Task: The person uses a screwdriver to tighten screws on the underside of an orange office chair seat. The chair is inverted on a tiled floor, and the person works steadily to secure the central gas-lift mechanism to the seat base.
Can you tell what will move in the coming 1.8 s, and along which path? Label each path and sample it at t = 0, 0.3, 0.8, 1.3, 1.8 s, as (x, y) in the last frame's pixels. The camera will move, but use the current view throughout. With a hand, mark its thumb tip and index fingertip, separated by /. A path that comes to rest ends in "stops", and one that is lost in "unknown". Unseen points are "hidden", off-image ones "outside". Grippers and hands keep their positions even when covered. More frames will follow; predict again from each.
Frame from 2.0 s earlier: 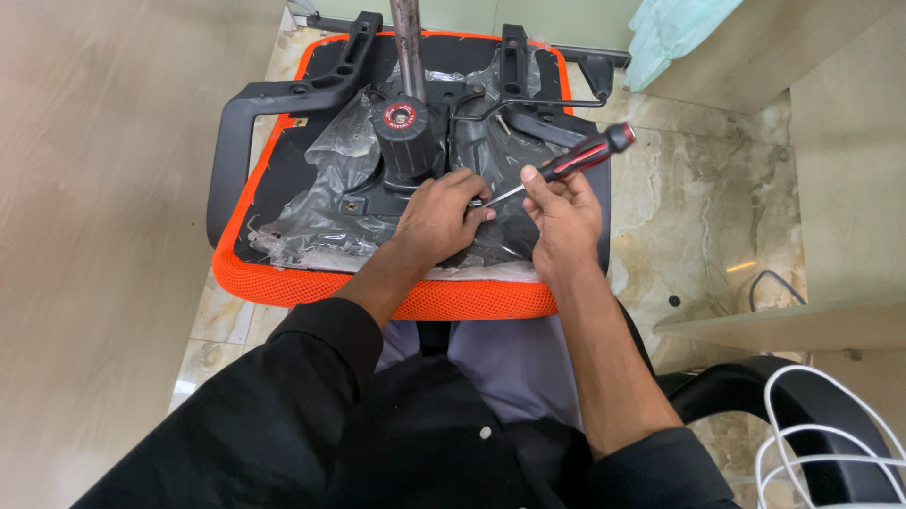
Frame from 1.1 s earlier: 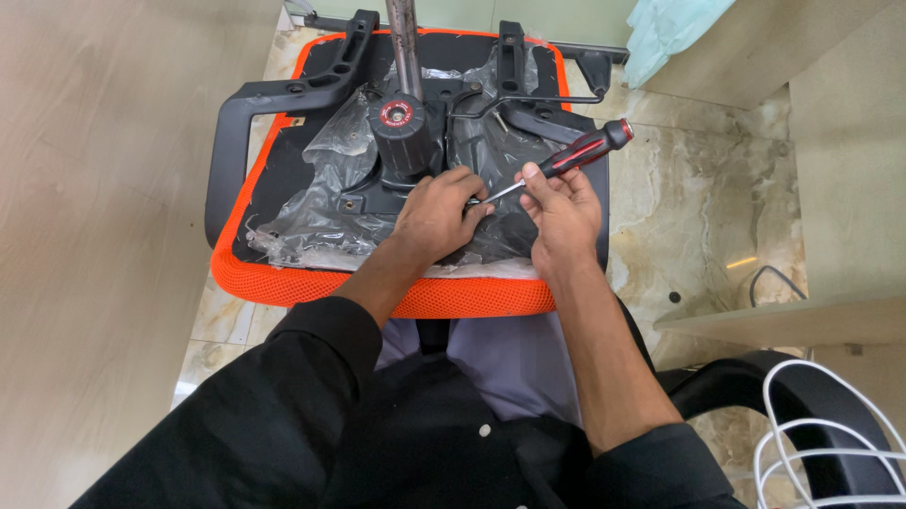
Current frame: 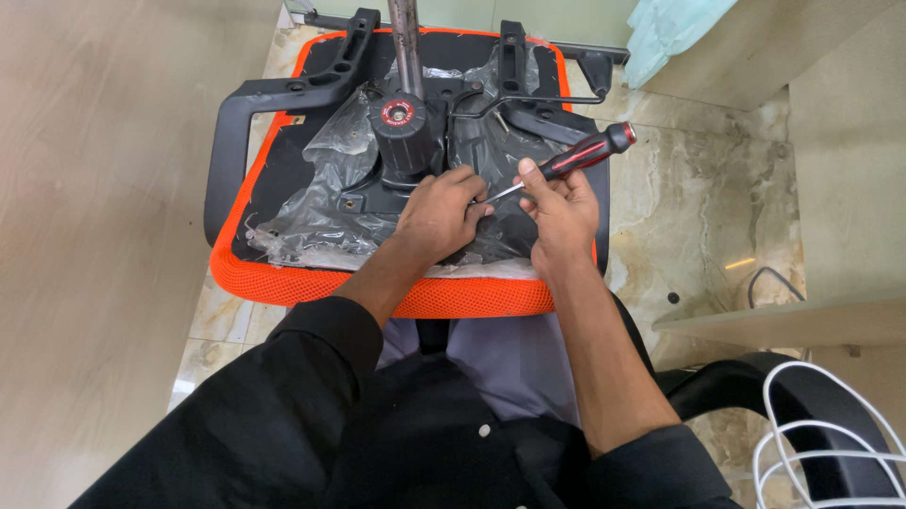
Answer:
red and black screwdriver: (568, 161) (566, 159) (553, 136) stops
right hand: (526, 164)/(537, 167) (530, 167)/(540, 163) (533, 160)/(548, 135) (527, 157)/(542, 134) (526, 160)/(539, 137)

